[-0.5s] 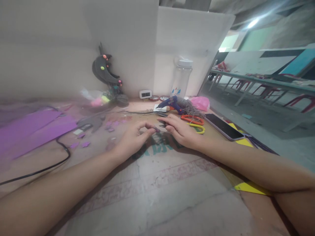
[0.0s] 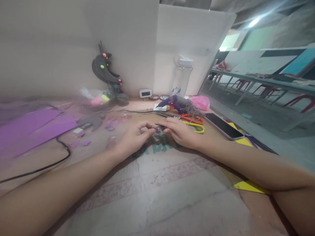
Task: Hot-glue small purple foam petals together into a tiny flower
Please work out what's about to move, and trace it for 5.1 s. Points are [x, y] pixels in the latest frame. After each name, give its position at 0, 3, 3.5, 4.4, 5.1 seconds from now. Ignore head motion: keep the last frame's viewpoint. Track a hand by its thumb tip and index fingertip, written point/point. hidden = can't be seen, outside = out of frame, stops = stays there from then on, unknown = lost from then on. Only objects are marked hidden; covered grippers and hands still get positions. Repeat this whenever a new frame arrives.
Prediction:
small purple foam flower with gray string: [157, 130] [156, 137] stops

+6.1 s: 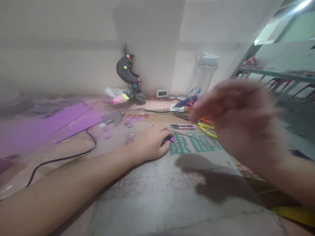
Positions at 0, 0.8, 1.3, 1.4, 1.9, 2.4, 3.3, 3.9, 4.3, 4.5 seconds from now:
small purple foam flower with gray string: [173, 140] [172, 138] [172, 130] [172, 129] [173, 130] [172, 131] [170, 130] [169, 128] [168, 127] [167, 126]
blue hot glue gun: [187, 102] [187, 102] [187, 102] [187, 102] [187, 102] [187, 102] [190, 102] [199, 93] [199, 121] [196, 126]
left hand: [170, 142]/[175, 136] [171, 138]/[171, 138] [172, 132]/[172, 134] [172, 131]/[172, 134] [171, 130]/[172, 135] [174, 133]/[168, 143] [169, 127]/[167, 132] [167, 126]/[165, 132] [166, 124]/[163, 130] [166, 124]/[163, 129]
right hand: [215, 119]/[196, 107] [177, 129]/[174, 125] [175, 132]/[174, 134] [175, 131]/[173, 133] [175, 131]/[172, 133] [176, 130]/[175, 132] [200, 105]/[200, 102] [197, 104]/[198, 104] [192, 127]/[193, 128] [190, 133]/[193, 133]

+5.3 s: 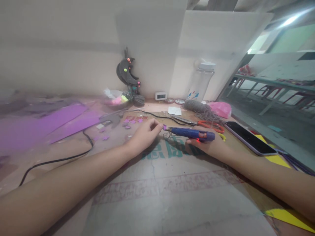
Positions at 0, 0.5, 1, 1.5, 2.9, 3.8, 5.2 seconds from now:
blue hot glue gun: [192, 134] [192, 135] [192, 135] [192, 134] [192, 134] [194, 123] [186, 106]
right hand: [187, 140]/[191, 140] [187, 140]/[191, 140] [187, 140]/[192, 140] [187, 140]/[193, 140] [186, 138]/[191, 138] [189, 128]/[191, 130] [172, 132]/[171, 127]

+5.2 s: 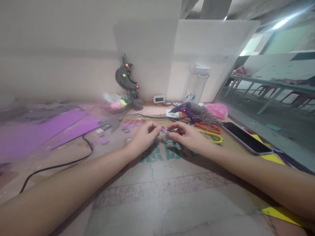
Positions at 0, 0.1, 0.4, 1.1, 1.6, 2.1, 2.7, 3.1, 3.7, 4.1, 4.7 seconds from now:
small purple foam flower with gray string: [163, 130] [163, 130] [164, 131] [165, 133] stops
left hand: [162, 127]/[160, 133] [162, 127]/[160, 133] [164, 128]/[160, 133] [164, 131]/[160, 136] [166, 133]/[163, 138] [168, 133]/[166, 140] [167, 133]/[165, 140] [167, 135]/[165, 140] [167, 133]/[164, 142] stops
right hand: [170, 134]/[169, 130] [167, 138]/[166, 131] [168, 139]/[166, 130] [170, 133]/[170, 134] stops

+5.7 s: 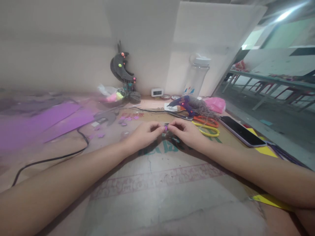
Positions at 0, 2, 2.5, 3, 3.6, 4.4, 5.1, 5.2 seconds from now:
small purple foam flower with gray string: [166, 128] [165, 128] [165, 128] [165, 127] [165, 126] [162, 123] stops
small pink thread snips: hidden [174, 125] [174, 125] [174, 125] [176, 114] [175, 113] [170, 125] [170, 125]
left hand: [166, 128]/[162, 138] [164, 127]/[163, 133] [164, 128]/[163, 133] [164, 127]/[162, 132] [164, 126]/[162, 131] [161, 122]/[160, 127] [162, 122]/[159, 129] [162, 123]/[159, 130]

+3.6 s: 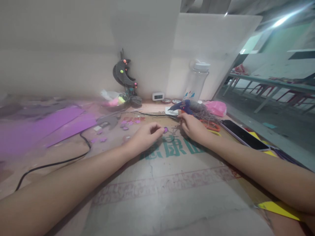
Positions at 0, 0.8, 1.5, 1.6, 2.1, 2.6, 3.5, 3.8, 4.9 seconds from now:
small pink thread snips: [177, 118] [177, 118] [171, 129] [171, 130] [171, 130] [171, 130] [172, 127] [168, 126] [168, 126]
right hand: [183, 121]/[177, 118] [182, 119]/[175, 110] [175, 132]/[169, 124] [174, 132]/[170, 124] [175, 132]/[170, 125] [175, 133]/[169, 127] [174, 126]/[172, 126] [169, 132]/[168, 134] [170, 130]/[170, 135]

